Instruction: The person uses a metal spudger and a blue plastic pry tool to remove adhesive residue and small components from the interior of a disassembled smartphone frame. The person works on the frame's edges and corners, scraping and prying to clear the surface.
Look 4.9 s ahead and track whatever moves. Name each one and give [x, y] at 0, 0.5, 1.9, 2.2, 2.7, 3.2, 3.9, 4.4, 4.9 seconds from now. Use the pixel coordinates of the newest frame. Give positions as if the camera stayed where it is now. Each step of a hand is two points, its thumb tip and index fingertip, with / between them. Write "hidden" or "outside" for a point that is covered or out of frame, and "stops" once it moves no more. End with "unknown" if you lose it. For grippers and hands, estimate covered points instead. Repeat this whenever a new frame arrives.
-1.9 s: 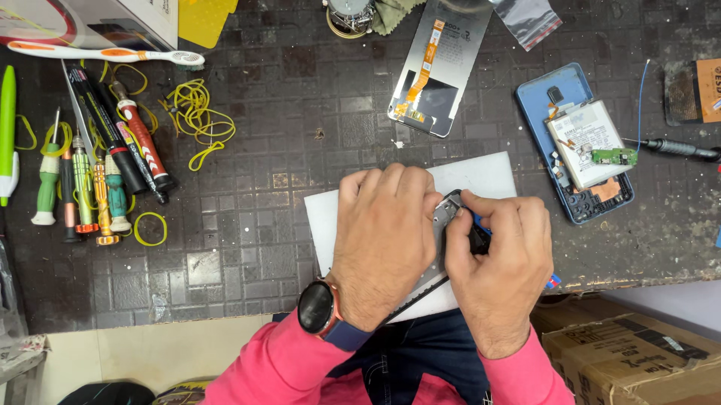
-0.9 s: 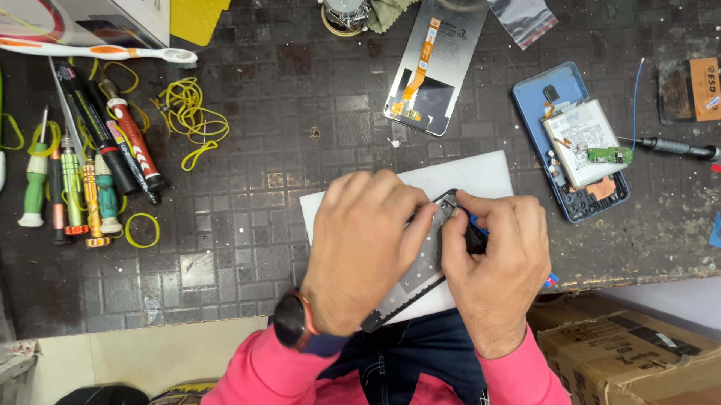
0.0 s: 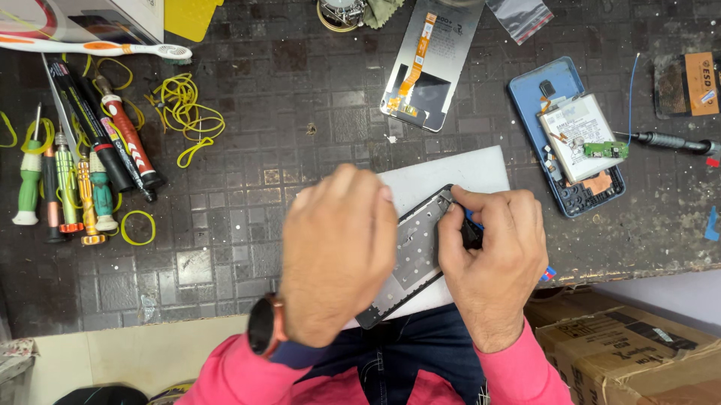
black and grey smartphone frame: [415, 256] [401, 253] [401, 252] [399, 252] [409, 254] [426, 248] [408, 246] [412, 246] [416, 253]
blue plastic bladed pry tool: [477, 225] [473, 225] [466, 235] [464, 236] [480, 224] stops
left hand: [386, 195]/[376, 198] [395, 320]/[351, 232] [389, 304]/[353, 237] [388, 304]/[352, 239] [389, 250]/[368, 228] [439, 204]/[426, 201] [443, 208]/[425, 203] [430, 209]/[423, 199] [405, 192]/[403, 190]
right hand: [456, 207]/[460, 194] [448, 208]/[454, 187] [446, 216]/[444, 197] [444, 216]/[445, 197] [461, 211]/[471, 195] [460, 215]/[470, 200] [461, 212]/[474, 196] stops

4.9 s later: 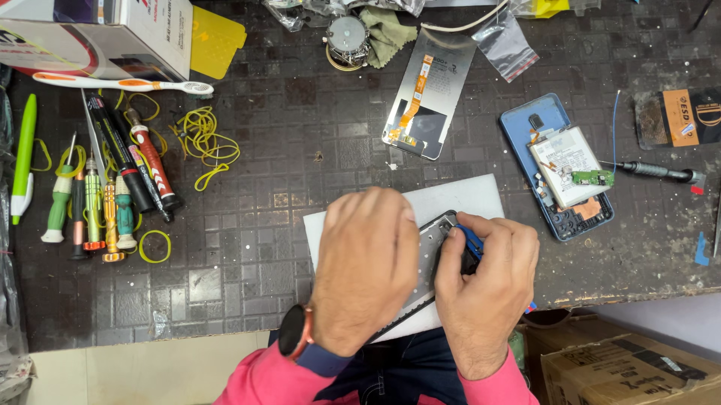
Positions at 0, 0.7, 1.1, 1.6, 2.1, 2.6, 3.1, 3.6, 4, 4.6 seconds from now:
black and grey smartphone frame: [417, 272] [397, 277] [400, 276] [397, 274] [396, 274] [397, 272] [404, 274] [414, 271] [414, 264] [396, 270]
blue plastic bladed pry tool: [474, 244] [472, 245] [460, 253] [458, 257] [457, 258] [455, 258] [460, 252] [456, 247] [457, 244] [449, 254]
left hand: [406, 215]/[404, 213] [301, 227]/[281, 193] [385, 281]/[371, 248] [383, 280]/[368, 253] [384, 280]/[371, 254] [382, 279]/[370, 255] [386, 259]/[372, 249] [418, 234]/[405, 223] [414, 223]/[402, 218] [367, 262]/[356, 244]
right hand: [455, 232]/[466, 221] [454, 231]/[463, 221] [439, 236]/[443, 222] [426, 245]/[425, 225] [428, 244]/[425, 224] [426, 243]/[421, 224] [439, 236]/[444, 225] [438, 237]/[445, 225] [437, 235]/[445, 224] [428, 237]/[427, 225]

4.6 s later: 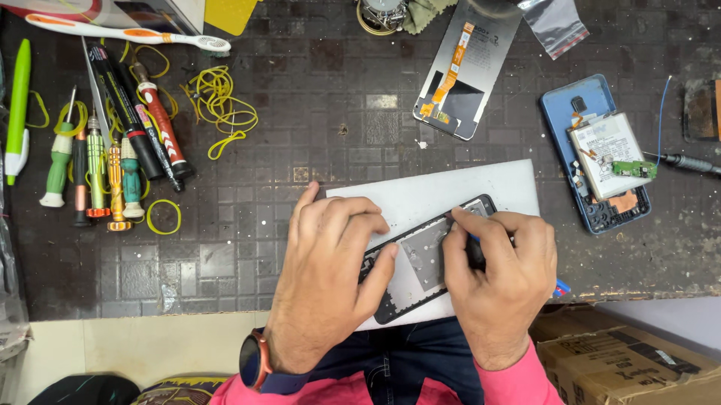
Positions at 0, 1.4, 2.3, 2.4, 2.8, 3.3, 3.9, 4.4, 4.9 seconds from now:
blue plastic bladed pry tool: [480, 245] [482, 253] [479, 252] [479, 252] [479, 252] [470, 254] [467, 259] [476, 257] [468, 258]
left hand: [394, 248]/[383, 228] [388, 245]/[378, 241] stops
right hand: [457, 225]/[459, 213] [442, 231]/[441, 213] [437, 237]/[437, 217] [437, 237]/[435, 217] [436, 238]/[436, 217] [425, 241]/[423, 220] [421, 241]/[419, 223] [431, 240]/[431, 217] [422, 247]/[420, 225]

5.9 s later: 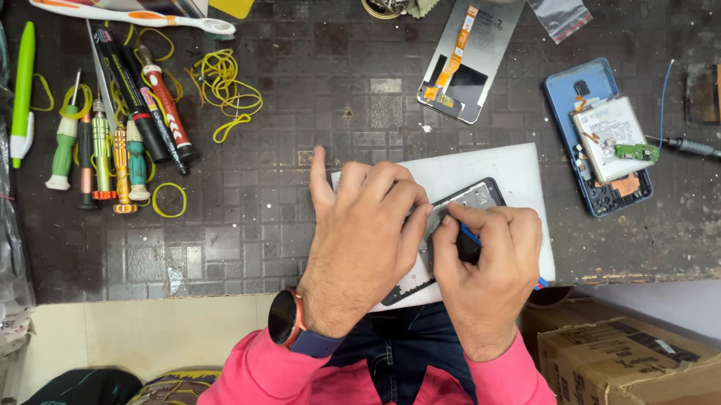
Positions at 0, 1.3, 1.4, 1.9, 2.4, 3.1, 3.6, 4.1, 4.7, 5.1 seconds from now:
black and grey smartphone frame: [433, 241] [438, 241] [448, 227] [463, 223] [461, 224] [460, 220] [460, 223] [461, 222] [465, 230] [466, 229]
blue plastic bladed pry tool: [473, 237] [491, 243] [516, 246] [523, 278] [472, 233] [477, 228] [476, 228] [472, 225] [468, 208] [472, 207]
white foam pad: [442, 230] [442, 223] [452, 217] [471, 223] [472, 223] [472, 223] [472, 223] [472, 223] [474, 231] [475, 229]
left hand: [427, 208]/[419, 204] [421, 302]/[375, 228] [425, 292]/[384, 216] [422, 289]/[392, 204] [426, 284]/[373, 212] [420, 271]/[371, 210] [419, 273]/[374, 215] [415, 276]/[375, 218] [414, 280]/[384, 207] [416, 277]/[384, 206]
right hand: [449, 218]/[458, 208] [465, 229]/[484, 214] [485, 234]/[512, 216] [511, 289]/[535, 260] [419, 230]/[418, 216] [411, 229]/[404, 212] [407, 230]/[401, 214] [406, 231]/[398, 219] [410, 214]/[409, 201] [410, 218]/[410, 208]

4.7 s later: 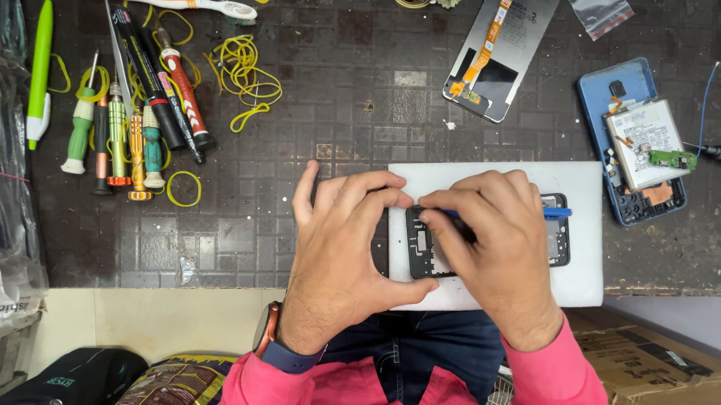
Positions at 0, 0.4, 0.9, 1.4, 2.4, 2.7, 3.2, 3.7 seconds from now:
right hand: [428, 214]/[428, 201] [427, 218]/[429, 208] [426, 216]/[425, 206] [425, 218]/[425, 208] [428, 228]/[422, 216] [425, 219]/[422, 206] [426, 221]/[423, 209] [425, 233]/[424, 219]

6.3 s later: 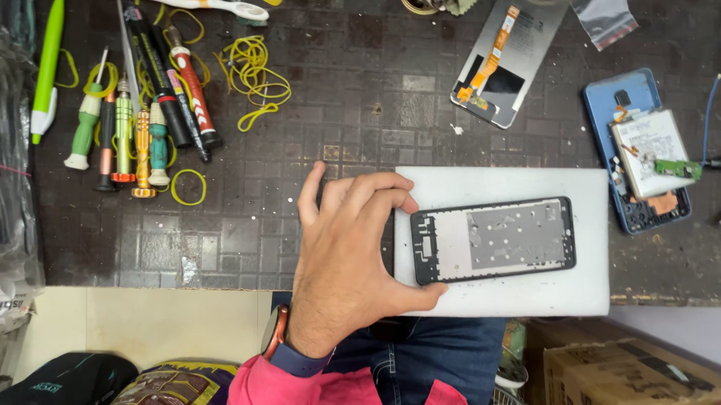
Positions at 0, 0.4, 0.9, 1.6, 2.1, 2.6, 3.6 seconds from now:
long metal tweezers (spudger): hidden [529, 248] [525, 244] [520, 246] [513, 244] [517, 255] [511, 245]
right hand: [710, 274]/[715, 265] [482, 229]/[498, 225] [475, 222]/[496, 219] [468, 224]/[489, 223] [460, 224]/[480, 221] [455, 226]/[474, 229] [459, 220]/[476, 224]

